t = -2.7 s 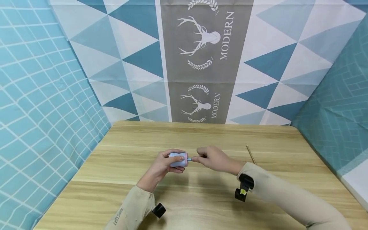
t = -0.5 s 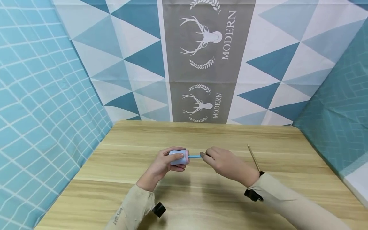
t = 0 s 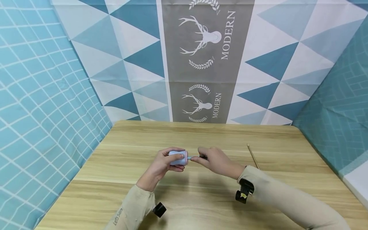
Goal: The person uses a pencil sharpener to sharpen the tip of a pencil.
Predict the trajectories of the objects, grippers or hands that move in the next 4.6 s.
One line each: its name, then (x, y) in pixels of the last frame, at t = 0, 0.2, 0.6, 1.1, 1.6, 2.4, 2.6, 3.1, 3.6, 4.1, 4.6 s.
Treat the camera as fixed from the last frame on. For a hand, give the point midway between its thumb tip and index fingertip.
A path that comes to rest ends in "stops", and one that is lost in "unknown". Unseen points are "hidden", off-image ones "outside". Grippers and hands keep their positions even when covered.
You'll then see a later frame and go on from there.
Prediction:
left hand: (181, 155) (184, 158) (182, 154) (182, 156) (185, 158) (183, 156) (184, 157) (187, 160) (184, 156) (186, 158) (183, 156)

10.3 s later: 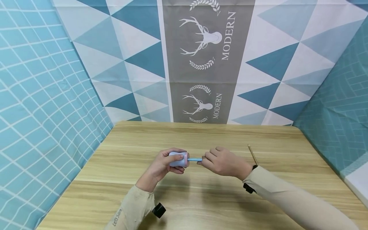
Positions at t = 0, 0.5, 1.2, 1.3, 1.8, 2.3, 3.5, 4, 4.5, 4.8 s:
right hand: (199, 163) (198, 162) (199, 160) (199, 162) (198, 166) (198, 161) (194, 159) (192, 165) (192, 163) (191, 161)

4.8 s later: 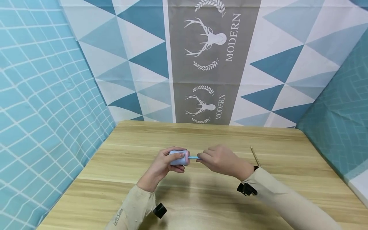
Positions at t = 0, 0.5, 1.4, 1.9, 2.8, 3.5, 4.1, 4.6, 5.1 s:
lavender and pink pencil sharpener: (179, 158) (182, 159) (179, 158) (178, 157) (180, 158) (176, 153) (167, 146) (169, 145) (174, 152)
blue pencil: (200, 157) (202, 161) (213, 160) (240, 151) (241, 164) stops
left hand: (181, 154) (185, 156) (180, 156) (179, 154) (181, 155) (178, 153) (169, 146) (167, 145) (171, 152)
right hand: (194, 161) (199, 167) (213, 163) (234, 148) (237, 163) (236, 163) (237, 159) (244, 150) (251, 148)

